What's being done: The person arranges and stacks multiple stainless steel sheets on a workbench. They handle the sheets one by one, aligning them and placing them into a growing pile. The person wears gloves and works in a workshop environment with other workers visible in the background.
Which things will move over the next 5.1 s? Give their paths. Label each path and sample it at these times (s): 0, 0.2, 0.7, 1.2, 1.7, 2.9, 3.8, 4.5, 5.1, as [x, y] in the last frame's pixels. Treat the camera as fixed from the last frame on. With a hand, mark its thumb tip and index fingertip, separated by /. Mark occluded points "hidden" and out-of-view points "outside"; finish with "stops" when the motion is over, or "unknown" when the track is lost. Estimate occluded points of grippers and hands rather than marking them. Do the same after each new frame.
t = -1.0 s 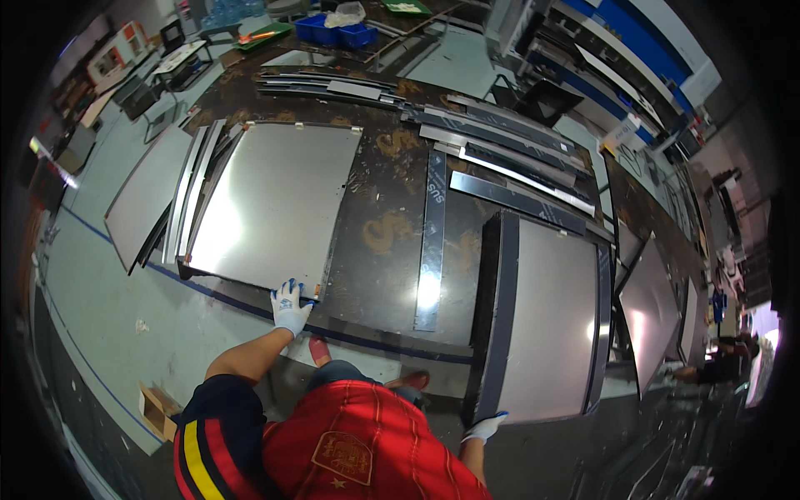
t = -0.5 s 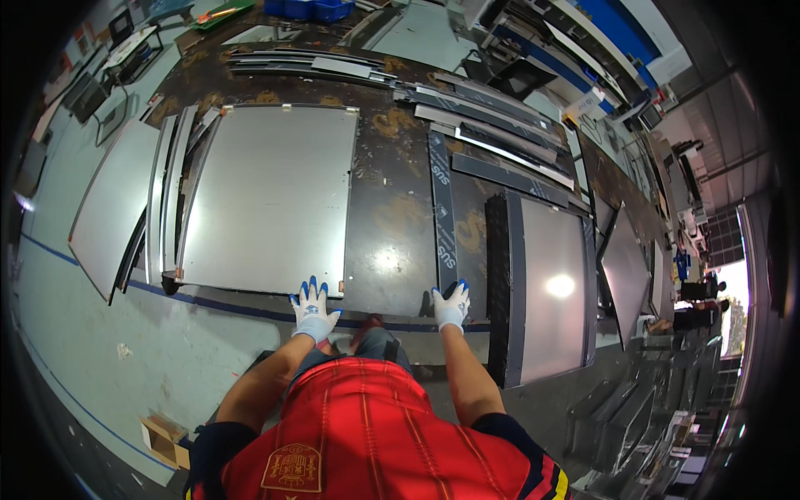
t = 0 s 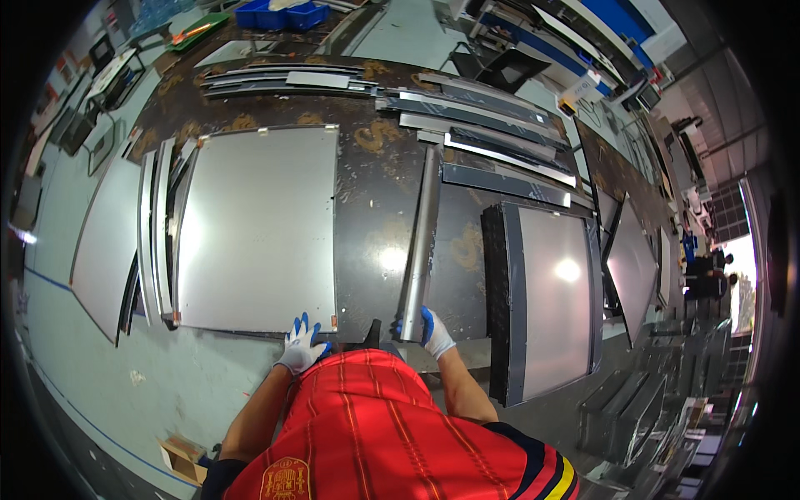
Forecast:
long steel strip with dark SUS film: [425, 237] [422, 238] [415, 240] [415, 241] [415, 232] [417, 231] [420, 229] [412, 232] [411, 224]
large steel panel with corner tabs: [259, 225] [259, 225] [259, 225] [259, 225] [258, 226] [214, 171] [266, 232] stops
left hand: [327, 347]/[317, 326] [320, 348]/[313, 326] [303, 348]/[305, 329] [309, 346]/[305, 328] [310, 346]/[304, 330] [183, 241]/[171, 220] [308, 346]/[303, 333] [308, 344]/[301, 333] [313, 341]/[307, 334]
right hand: [423, 305]/[408, 309] [412, 305]/[405, 309] [402, 323]/[405, 321] [406, 325]/[419, 321] [415, 320]/[433, 316] [421, 318]/[431, 313] [426, 318]/[434, 315] [411, 328]/[441, 314] [420, 324]/[448, 303]

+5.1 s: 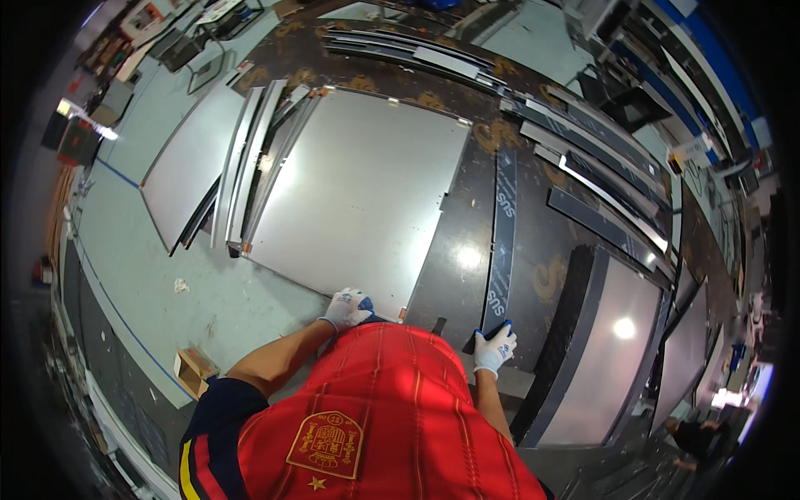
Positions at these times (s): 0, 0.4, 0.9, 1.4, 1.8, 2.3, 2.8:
long steel strip with dark SUS film: [504, 235] [505, 234] [500, 237] [396, 183] [312, 190] [300, 182] [302, 184]
left hand: [370, 315]/[366, 306] [375, 312]/[369, 303] [373, 306]/[369, 299] [346, 300]/[357, 293] [277, 281]/[285, 278] [261, 271]/[266, 268] [263, 269]/[268, 267]
right hand: [477, 335]/[511, 325] [476, 331]/[511, 319] [479, 319]/[492, 315] [392, 276]/[388, 275] [305, 264]/[306, 262] [294, 257]/[294, 257] [291, 252]/[291, 251]

